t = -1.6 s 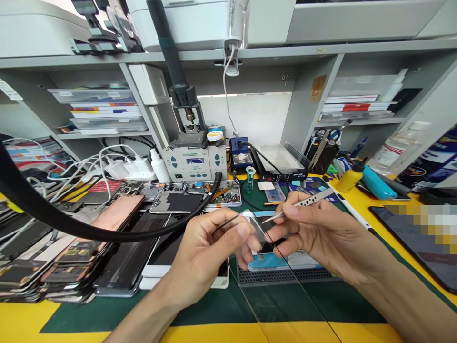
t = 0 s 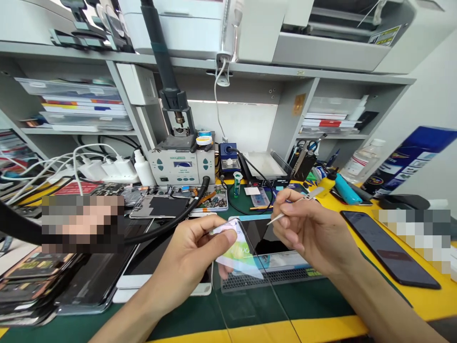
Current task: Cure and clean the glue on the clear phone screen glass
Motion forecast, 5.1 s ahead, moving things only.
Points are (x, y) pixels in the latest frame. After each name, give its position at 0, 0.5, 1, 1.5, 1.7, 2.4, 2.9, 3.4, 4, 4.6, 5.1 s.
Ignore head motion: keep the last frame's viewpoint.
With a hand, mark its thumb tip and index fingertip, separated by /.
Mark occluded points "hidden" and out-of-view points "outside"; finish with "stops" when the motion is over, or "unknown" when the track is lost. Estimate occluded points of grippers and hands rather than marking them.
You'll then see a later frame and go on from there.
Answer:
clear phone screen glass: (251, 286) (250, 290) (255, 291) (257, 291) (257, 290) (256, 289) (252, 290) (250, 290) (248, 291) (245, 292) (244, 292)
metal tweezers with holes: (295, 205) (289, 205) (276, 213) (275, 214) (275, 215) (275, 214) (277, 214) stops
right hand: (283, 206)/(284, 206) (277, 199)/(275, 215) (260, 207)/(267, 239) (257, 209)/(266, 238) (257, 210)/(266, 241) (259, 203)/(265, 238) (259, 205)/(264, 238) (259, 207)/(267, 240) (257, 205)/(265, 239) (258, 208)/(270, 234) (259, 206)/(270, 236)

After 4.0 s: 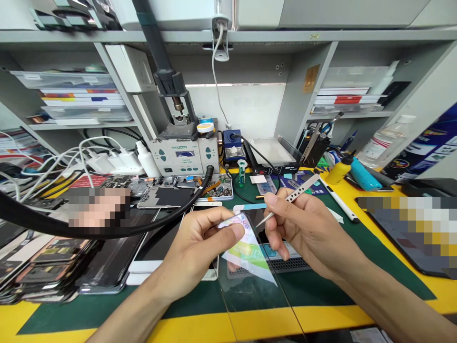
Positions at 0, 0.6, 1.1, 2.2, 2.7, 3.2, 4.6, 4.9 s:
clear phone screen glass: (252, 281) (249, 283) (247, 283) (248, 283) (251, 261) (223, 251) (218, 212) (215, 216)
metal tweezers with holes: (288, 201) (287, 201) (288, 201) (290, 201) (325, 187) (290, 221) (289, 207) (293, 205)
left hand: (247, 227)/(245, 245) (246, 226)/(246, 240) (245, 227)/(245, 242) (247, 226)/(245, 242) (229, 200)/(231, 207) (214, 186)/(216, 189) (223, 204)/(225, 201) (215, 195)/(219, 205)
right hand: (261, 193)/(271, 228) (263, 195)/(277, 223) (264, 194)/(276, 225) (264, 194)/(276, 225) (288, 174)/(278, 184) (246, 228)/(250, 230) (260, 205)/(260, 211) (258, 204)/(259, 211)

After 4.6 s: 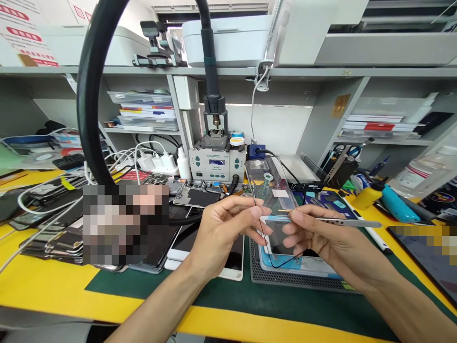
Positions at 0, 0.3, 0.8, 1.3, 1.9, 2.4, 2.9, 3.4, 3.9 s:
clear phone screen glass: (273, 212) (269, 214) (269, 215) (254, 215) (229, 217) (265, 233) (274, 241) (288, 251) (287, 254)
metal tweezers with holes: (321, 221) (325, 220) (325, 221) (341, 240) (345, 197) (356, 159) (374, 171) (379, 174) (372, 179)
left hand: (264, 209)/(264, 207) (255, 201)/(257, 209) (254, 203)/(251, 209) (258, 205)/(257, 209) (239, 195)/(234, 197) (266, 216)/(263, 218) (280, 221)/(267, 223) (285, 225)/(260, 239) (271, 182)/(261, 181)
right hand: (293, 215)/(291, 221) (290, 214)/(289, 221) (288, 215)/(286, 219) (297, 216)/(285, 210) (303, 188)/(300, 186) (324, 154)/(325, 158) (340, 166)/(337, 172) (344, 167)/(338, 173) (338, 170)/(330, 178)

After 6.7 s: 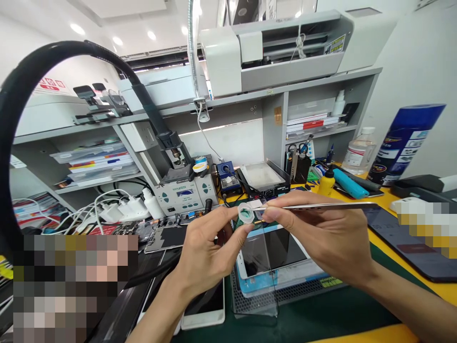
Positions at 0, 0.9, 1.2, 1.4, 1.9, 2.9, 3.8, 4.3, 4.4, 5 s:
clear phone screen glass: (255, 277) (255, 277) (255, 277) (255, 277) (255, 277) (255, 277) (220, 245) (229, 254) (230, 253) (225, 266)
metal tweezers with holes: (314, 207) (320, 199) (328, 187) (332, 184) (330, 175) (328, 175) (302, 188) (281, 207) (283, 205) (291, 196)
small green glue syringe: (243, 215) (243, 214) (225, 193) (232, 190) (239, 198) stops
left hand: (248, 227)/(251, 217) (249, 225)/(251, 218) (236, 200)/(233, 199) (242, 191)/(237, 193) (246, 200)/(243, 199) (244, 225)/(230, 226) (221, 230)/(218, 229) (235, 239)/(223, 235) (236, 240)/(227, 236) (228, 235)/(226, 234)
right hand: (269, 210)/(268, 211) (278, 205)/(277, 202) (293, 192)/(289, 190) (297, 187)/(294, 187) (300, 178)/(297, 179) (302, 173)/(298, 177) (284, 184)/(285, 193) (268, 205)/(272, 216) (269, 203)/(272, 211) (277, 193)/(274, 203)

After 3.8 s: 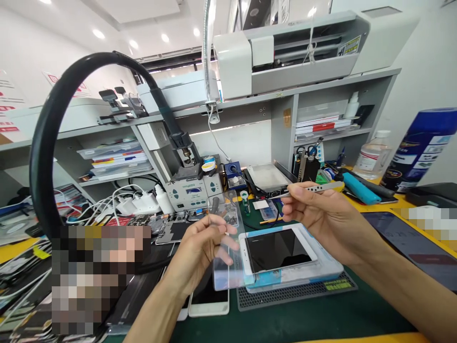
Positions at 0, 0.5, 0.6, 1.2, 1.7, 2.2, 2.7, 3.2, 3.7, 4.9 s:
clear phone screen glass: (227, 240) (235, 248) (236, 247) (231, 257) (232, 262) (232, 260) (239, 264) (247, 260) stops
metal tweezers with holes: (308, 191) (287, 207) (289, 205) (297, 197) (315, 196) (303, 198) (287, 209) stops
left hand: (228, 226)/(225, 226) (241, 235)/(230, 232) (243, 236)/(233, 232) (235, 231)/(233, 230) (235, 230)/(233, 227) (233, 231)/(227, 229) (241, 236)/(247, 240) (244, 242)/(247, 235) stops
right hand: (291, 185)/(291, 194) (275, 205)/(278, 215) (275, 203)/(278, 211) (283, 194)/(280, 204) (289, 193)/(284, 203) (281, 198)/(278, 201) (271, 208)/(271, 218) stops

